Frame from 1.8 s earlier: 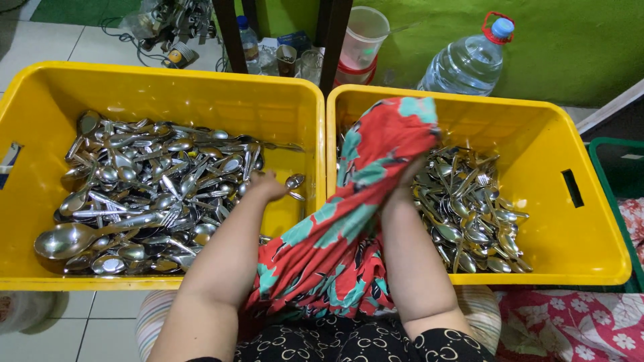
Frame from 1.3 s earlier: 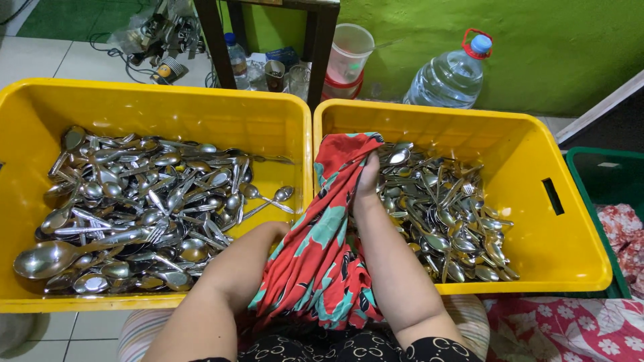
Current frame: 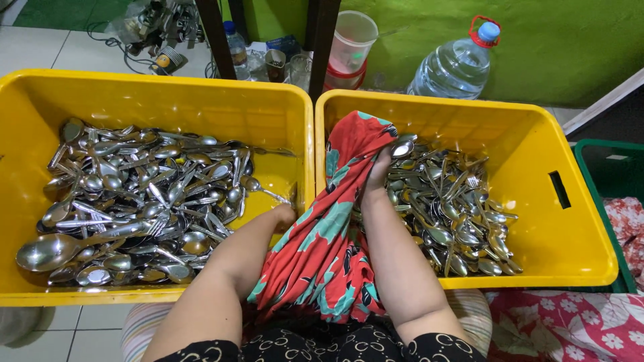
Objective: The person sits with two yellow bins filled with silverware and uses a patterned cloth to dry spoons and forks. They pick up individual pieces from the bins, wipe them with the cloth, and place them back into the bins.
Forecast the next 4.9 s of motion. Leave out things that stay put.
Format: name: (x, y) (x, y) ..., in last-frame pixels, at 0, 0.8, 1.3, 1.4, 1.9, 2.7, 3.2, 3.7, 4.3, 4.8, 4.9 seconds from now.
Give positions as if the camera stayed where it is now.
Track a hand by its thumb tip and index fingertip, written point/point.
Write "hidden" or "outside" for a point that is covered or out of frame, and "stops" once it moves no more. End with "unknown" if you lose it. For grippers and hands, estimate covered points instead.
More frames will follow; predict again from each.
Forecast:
red and teal floral cloth: (328, 226) (321, 230) (321, 228) (320, 229) (318, 234) (330, 235) (325, 234) (320, 227) stops
steel spoon: (293, 199) (279, 177) (268, 151) (269, 141) (309, 178) (318, 177) (325, 177) (314, 170) (316, 126) (333, 138) (323, 154)
left hand: (298, 226)/(297, 225) (272, 163)/(270, 163) (241, 146)/(240, 147) (237, 150)/(236, 147) (308, 193)/(313, 180) (345, 198)/(336, 178) (336, 205)/(324, 182) (314, 174)/(310, 175) (293, 156)/(295, 161) (311, 165)/(312, 173) (318, 168)/(316, 175)
right hand: (391, 136)/(363, 122) (372, 136)/(352, 126) (352, 155)/(344, 140) (347, 157)/(341, 145) (320, 155)/(327, 134) (367, 127)/(363, 123) (360, 131)/(357, 127) (365, 144)/(358, 122) (358, 145)/(383, 117) (364, 135)/(346, 134) (366, 132)/(346, 137)

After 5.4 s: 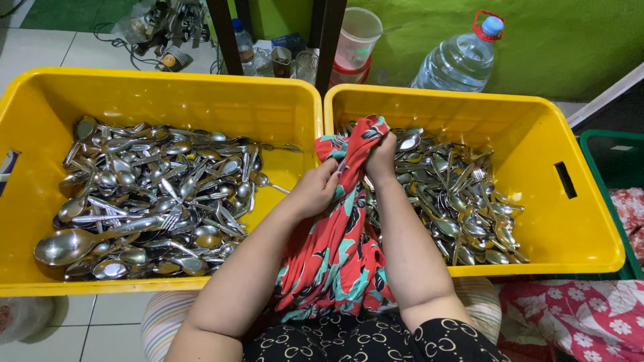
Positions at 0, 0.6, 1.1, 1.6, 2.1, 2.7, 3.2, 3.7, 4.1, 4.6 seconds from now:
left hand: (338, 173)/(337, 171) (336, 172)/(334, 176) (336, 169)/(332, 177) (337, 172)/(335, 178) (336, 173)/(335, 175) (327, 172)/(323, 175) (331, 171)/(325, 174) (331, 172)/(329, 172) (329, 163)/(329, 171) (324, 156)/(329, 161)
right hand: (365, 130)/(358, 128) (342, 137)/(344, 125) (341, 139)/(338, 132) (351, 130)/(349, 123) (349, 132)/(354, 127) (344, 139)/(357, 131) (360, 127)/(356, 125) (353, 130)/(356, 133) (364, 134)/(356, 129) (349, 140)/(346, 135)

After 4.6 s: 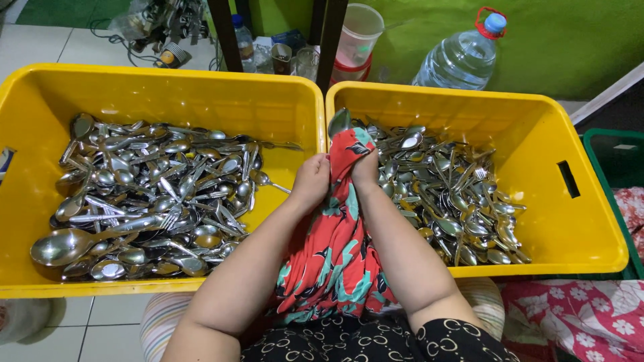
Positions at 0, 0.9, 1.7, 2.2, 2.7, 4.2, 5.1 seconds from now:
left hand: (326, 155)/(331, 161) (338, 170)/(334, 179) (334, 165)/(332, 173) (332, 168)/(329, 173) (336, 170)/(333, 177) (330, 167)/(328, 172) (331, 164)/(329, 170)

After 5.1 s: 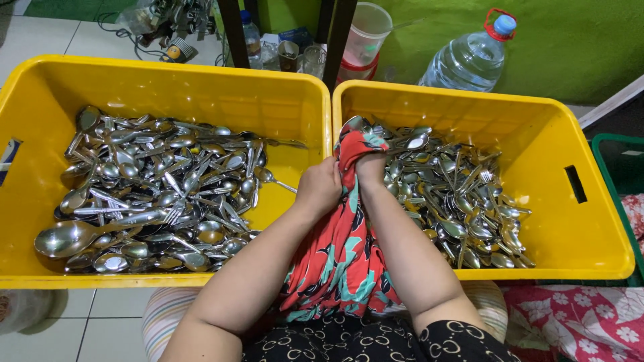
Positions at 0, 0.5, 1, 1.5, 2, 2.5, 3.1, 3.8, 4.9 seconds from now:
red and teal floral cloth: (340, 233) (344, 231) (338, 233) (340, 233) (338, 233) (341, 233) (339, 234) (350, 215) (340, 224)
right hand: (355, 140)/(352, 142) (369, 134)/(377, 129) (347, 146)/(344, 141) (364, 136)/(364, 131) (358, 137)/(351, 136) (366, 135)/(364, 133) (357, 143)/(351, 140) (375, 128)/(363, 120) (361, 133)/(362, 130)

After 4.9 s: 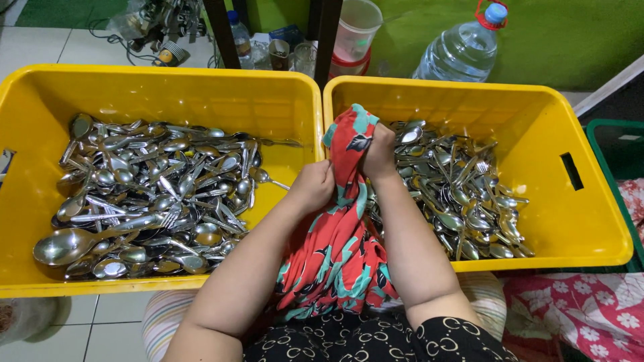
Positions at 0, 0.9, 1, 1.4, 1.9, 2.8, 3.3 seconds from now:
left hand: (332, 166)/(334, 173) (334, 172)/(338, 169) (331, 170)/(333, 162) (332, 166)/(339, 154) (335, 178)/(348, 169) (336, 170)/(337, 176) (336, 171)/(336, 176)
right hand: (354, 130)/(354, 127) (338, 141)/(336, 135) (331, 146)/(330, 137) (337, 146)/(337, 138) (352, 132)/(356, 120) (353, 133)/(346, 130) (352, 136)/(351, 127)

